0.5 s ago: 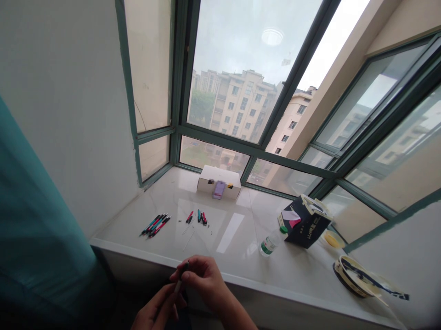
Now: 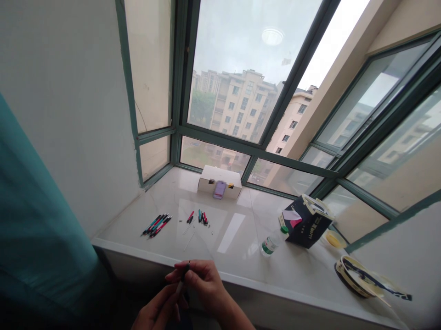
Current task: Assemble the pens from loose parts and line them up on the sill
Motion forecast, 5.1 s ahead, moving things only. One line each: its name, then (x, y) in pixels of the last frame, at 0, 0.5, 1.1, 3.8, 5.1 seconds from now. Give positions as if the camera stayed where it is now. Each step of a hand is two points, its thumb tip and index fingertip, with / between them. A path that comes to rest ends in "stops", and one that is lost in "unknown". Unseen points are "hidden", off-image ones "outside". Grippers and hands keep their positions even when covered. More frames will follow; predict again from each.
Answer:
white pen barrel: (179, 287) (175, 285) (173, 288) (158, 308) outside
black pen grip section: (185, 271) (181, 267) (177, 268) (166, 283) outside
right hand: (188, 276)/(175, 268) (182, 268)/(174, 265) (179, 269)/(172, 268) (201, 252)/(201, 246) outside

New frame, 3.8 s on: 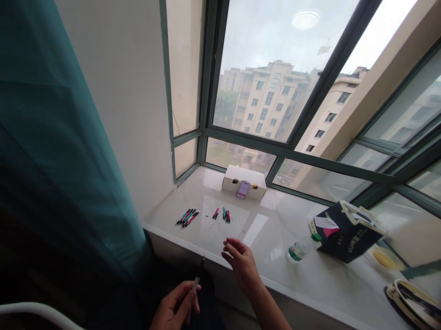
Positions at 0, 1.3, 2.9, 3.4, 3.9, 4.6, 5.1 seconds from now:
white pen barrel: (196, 284) outside outside outside (178, 312) (199, 287) (204, 247)
black pen grip section: (201, 266) outside outside outside (194, 303) (211, 286) (212, 254)
left hand: (196, 290)/(202, 289) outside unknown
right hand: (229, 246)/(228, 240) outside outside (187, 317)/outside (201, 295)/(209, 315) (220, 282)/(221, 299) (221, 246)/(218, 255)

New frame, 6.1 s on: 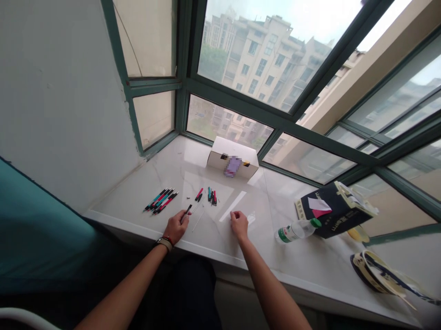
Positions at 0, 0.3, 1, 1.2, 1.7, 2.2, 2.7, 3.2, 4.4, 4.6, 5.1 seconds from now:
white pen barrel: (185, 215) (179, 208) (187, 211) (190, 213) (191, 212) (191, 212) (190, 212) (192, 213) stops
black pen grip section: (189, 208) (179, 202) (189, 205) (193, 208) (194, 207) (194, 207) (193, 207) (195, 208) (196, 209) stops
left hand: (190, 216)/(191, 215) (183, 210)/(188, 212) (189, 213)/(188, 221) (191, 216)/(191, 222) stops
right hand: (232, 212)/(230, 215) (230, 211)/(231, 211) (217, 191)/(217, 192) (213, 199)/(213, 198) (216, 202)/(216, 201) (224, 193)/(222, 193) (218, 201)/(218, 202) (216, 200)/(216, 199) (201, 206)/(198, 206) (199, 206)/(197, 206) (199, 207)/(198, 209)

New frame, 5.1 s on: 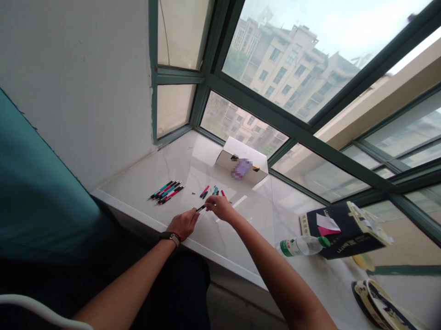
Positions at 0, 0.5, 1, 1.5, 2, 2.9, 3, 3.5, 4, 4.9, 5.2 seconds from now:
right hand: (206, 205)/(204, 206) (206, 204)/(206, 208) (207, 203)/(207, 207) (206, 206)/(207, 207) (208, 207)/(208, 210) (206, 204)/(211, 212) (206, 204)/(210, 212) (206, 202)/(207, 207) (205, 203)/(209, 210) stops

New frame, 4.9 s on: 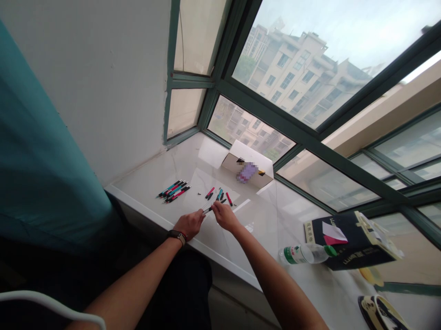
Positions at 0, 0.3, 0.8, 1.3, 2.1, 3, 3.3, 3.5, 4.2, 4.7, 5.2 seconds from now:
white pen barrel: (206, 212) (207, 212) (206, 212) (205, 213) (203, 211) (182, 203) (184, 190) (184, 187) (170, 186) stops
black pen grip section: (210, 209) (211, 210) (211, 209) (209, 210) (208, 208) (187, 207) hidden hidden hidden hidden hidden
left hand: (204, 216)/(203, 217) (204, 216)/(203, 217) (204, 216)/(203, 217) (204, 216)/(201, 219) (203, 216)/(202, 216) (183, 204)/(183, 201) (184, 196)/(179, 200) (187, 189)/(185, 197) (171, 189)/(165, 189) (169, 185)/(163, 185) (171, 181)/(166, 185)
right hand: (212, 206)/(214, 213) (213, 205)/(216, 214) (213, 206)/(214, 213) (213, 208)/(214, 214) (237, 231)/(242, 225) stops

